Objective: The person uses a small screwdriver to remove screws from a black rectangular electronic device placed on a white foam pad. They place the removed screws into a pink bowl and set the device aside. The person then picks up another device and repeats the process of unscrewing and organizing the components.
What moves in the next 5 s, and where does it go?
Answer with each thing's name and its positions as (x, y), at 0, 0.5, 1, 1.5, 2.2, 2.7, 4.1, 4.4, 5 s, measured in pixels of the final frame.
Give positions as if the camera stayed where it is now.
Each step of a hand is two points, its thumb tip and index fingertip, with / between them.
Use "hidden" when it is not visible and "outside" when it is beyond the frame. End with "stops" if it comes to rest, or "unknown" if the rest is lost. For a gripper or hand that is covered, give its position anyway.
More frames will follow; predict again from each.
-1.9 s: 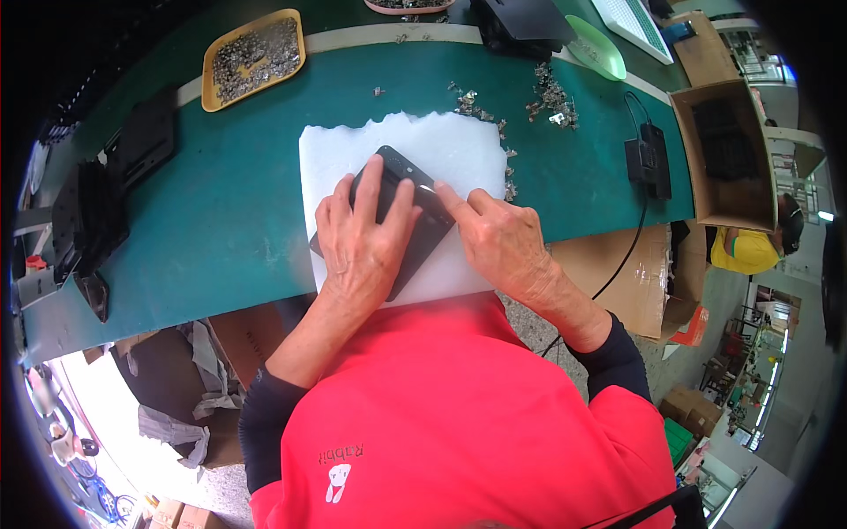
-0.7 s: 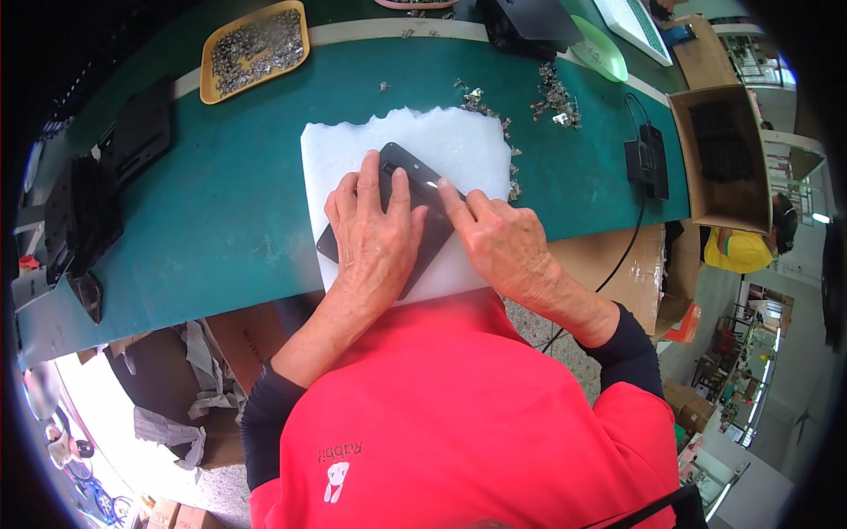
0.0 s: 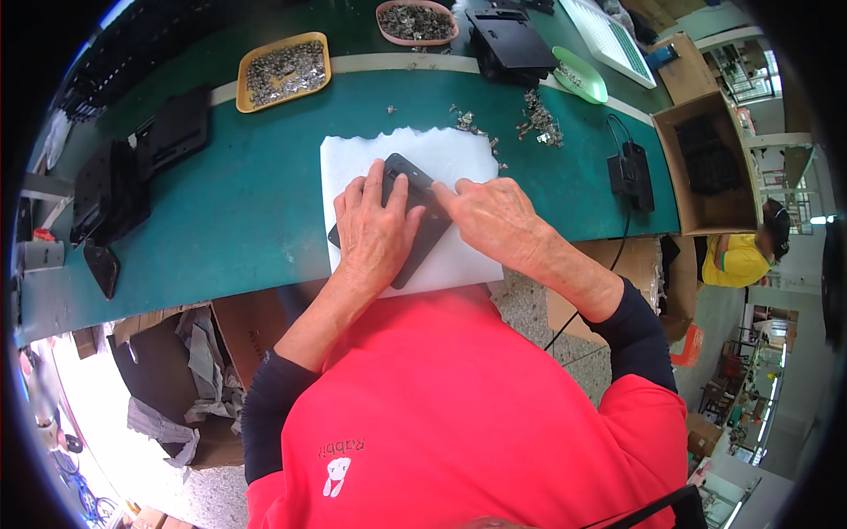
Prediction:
small yellow-handled screwdriver: (416, 187) (400, 179) hidden hidden (427, 182) (415, 208) (417, 200) (462, 157) (429, 186)
black rectangular device: (396, 220) (391, 221) (391, 225) (400, 217) (355, 193) stops
left hand: (409, 214)/(400, 177) (404, 213)/(373, 166) (396, 208)/(378, 169) (386, 181)/(373, 167) (389, 227)/(386, 205) (395, 218)/(395, 209) (402, 207)/(390, 192) (403, 213)/(390, 192) (403, 217)/(397, 189)
right hand: (464, 205)/(452, 191) (426, 204)/(408, 171) (412, 211)/(413, 204) (446, 155)/(433, 144) (437, 190)/(432, 190) (435, 210)/(434, 211) (435, 203)/(433, 202) (448, 156)/(439, 150) (407, 185)/(402, 166)

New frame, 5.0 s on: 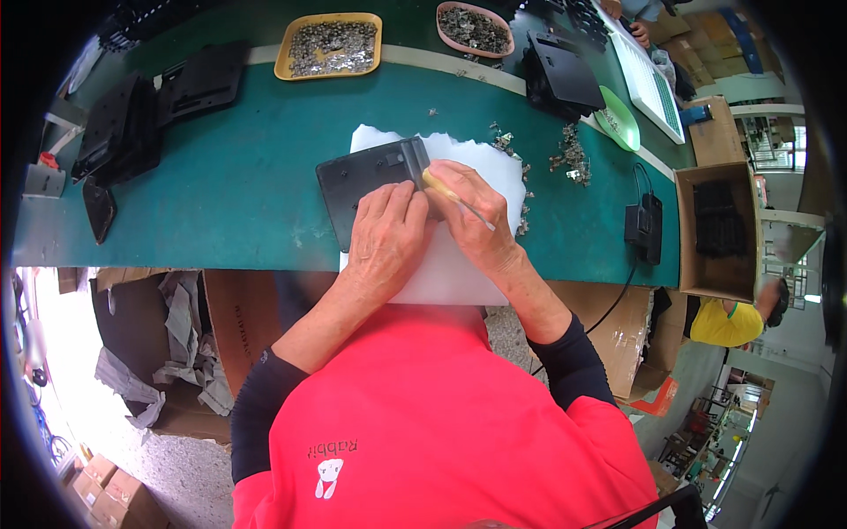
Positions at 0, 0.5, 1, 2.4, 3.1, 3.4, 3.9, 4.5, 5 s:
small yellow-handled screwdriver: (457, 198) (474, 124) (417, 117) (470, 165) (597, 119) (597, 118) (588, 115) (597, 109) (593, 110)
black rectangular device: (375, 192) (380, 192) (377, 195) (419, 168) (599, 75) (588, 71) (565, 67) (560, 62) (566, 57)
left hand: (421, 223)/(422, 194) (431, 223)/(431, 175) (431, 221)/(427, 179) (428, 209)/(413, 109) (235, 94)/(200, 79) (239, 102)/(200, 86) (226, 87)/(208, 65) (553, 63)/(535, 52) (566, 49)/(526, 51)
right hand: (434, 192)/(434, 172) (442, 130)/(439, 131) (398, 133)/(417, 123) (442, 173)/(430, 190) (599, 80)/(596, 89) (591, 87)/(586, 92) (580, 89)/(567, 103) (599, 98)/(589, 101) (600, 80)/(579, 89)

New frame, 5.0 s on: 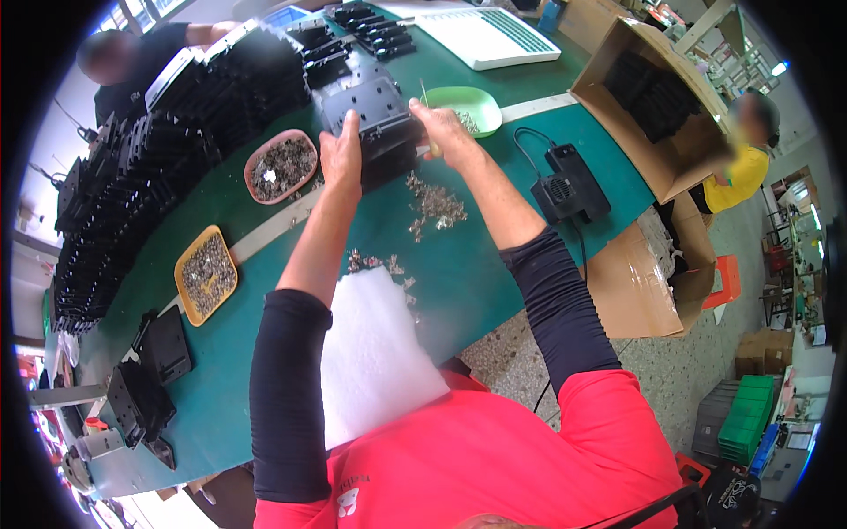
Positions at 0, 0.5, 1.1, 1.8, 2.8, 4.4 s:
small yellow-handled screwdriver: (431, 130) (443, 152) (437, 148) (440, 145) (488, 70) (451, 190)
black rectangular device: (367, 110) (370, 114) (367, 115) (369, 115) hidden (448, 44)
stack of black devices: (375, 138) (377, 142) (374, 144) (378, 150) (439, 65) (442, 57)
white foam pad: (368, 357) (368, 357) (368, 357) (368, 357) (368, 357) (369, 315)
left hand: (352, 110)/(339, 133) (351, 124)/(346, 141) (345, 121)/(346, 136) (357, 120)/(357, 135) (414, 34)/(426, 47) (401, 298)/(383, 266)
right hand: (408, 101)/(407, 120) (416, 120)/(416, 135) (410, 122)/(411, 142) (418, 116)/(414, 129) (466, 45)/(461, 57) (439, 192)/(439, 190)

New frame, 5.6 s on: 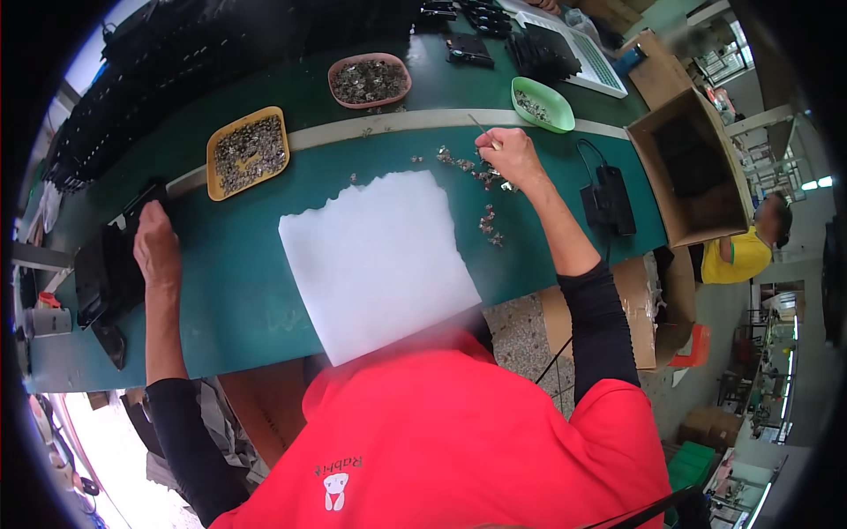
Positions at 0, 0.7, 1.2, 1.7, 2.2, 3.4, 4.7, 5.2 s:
small yellow-handled screwdriver: (491, 139) (475, 188) (448, 204) (424, 190) (431, 190) (385, 214) hidden (396, 210)
black rectangular device: (143, 218) (376, 234) (336, 265) (339, 262) (358, 253) stops
small metal clip: hidden hidden (409, 195) (409, 195) (397, 210) hidden hidden hidden
left hand: (159, 217)/(157, 211) (340, 275)/(348, 258) (318, 320)/(300, 284) (371, 311)/(337, 243) (364, 313)/(370, 241) (384, 312)/(377, 243) (376, 306)/(366, 240) (387, 292)/(366, 230)
right hand: (484, 149)/(479, 143) (464, 190)/(468, 183) (430, 206)/(429, 197) (418, 191)/(421, 185) (402, 212)/(404, 212) (377, 207)/(379, 202) (367, 205)/(370, 199) (405, 217)/(395, 205)

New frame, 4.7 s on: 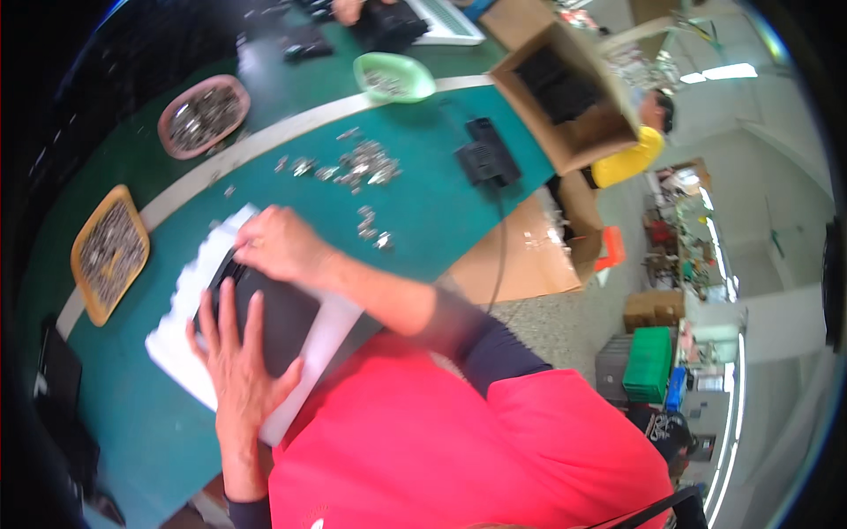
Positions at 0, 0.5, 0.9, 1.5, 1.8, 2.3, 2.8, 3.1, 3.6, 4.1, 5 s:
small yellow-handled screwdriver: hidden (272, 251) (262, 263) (261, 261) (266, 262) (259, 261) (261, 263) (256, 256) (253, 272) (250, 288) (249, 284)
black rectangular device: (261, 315) (257, 311) (259, 317) (258, 318) (260, 318) (260, 318) (262, 318) (263, 314) (269, 327) stops
left hand: (293, 357)/(254, 297) (297, 339)/(250, 288) (286, 317)/(245, 267) (288, 313)/(245, 269) (289, 311)/(247, 267) (285, 312)/(247, 267) (289, 307)/(250, 266) (290, 302)/(243, 265) (276, 320)/(235, 293) stops
right hand: (241, 256)/(242, 247) (283, 256)/(268, 246) (286, 273)/(268, 256) (293, 270)/(271, 252) (291, 272)/(266, 246) (304, 284)/(265, 253) (297, 287)/(268, 254) (297, 262)/(264, 246) (282, 283)/(262, 269) (282, 292)/(262, 282) (272, 294)/(277, 289)

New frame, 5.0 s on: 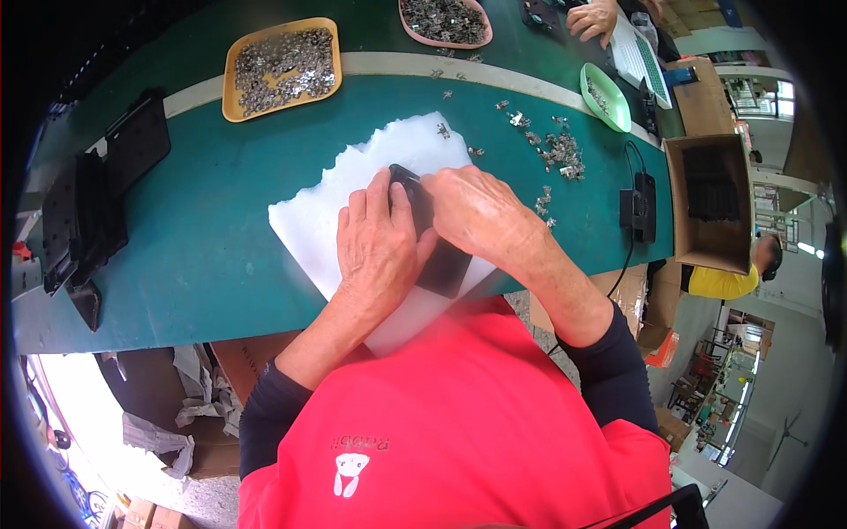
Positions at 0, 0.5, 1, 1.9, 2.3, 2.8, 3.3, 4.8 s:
small yellow-handled screwdriver: (421, 181) (409, 176) (408, 176) (406, 176) (407, 173) (409, 173) (409, 174) (514, 61)
black rectangular device: (414, 233) (406, 226) (408, 229) (411, 233) (412, 227) (412, 230) (411, 231) (392, 229)
left hand: (421, 233)/(395, 184) (415, 226)/(390, 180) (415, 230)/(395, 182) (416, 236)/(399, 184) (421, 227)/(396, 181) (419, 232)/(396, 182) (416, 233)/(397, 183) (400, 36)/(394, 33)
right hand: (441, 203)/(442, 202) (434, 195)/(425, 189) (434, 200)/(423, 181) (433, 206)/(431, 189) (442, 201)/(426, 174) (444, 208)/(420, 168) (434, 199)/(429, 181) (497, 58)/(491, 63)

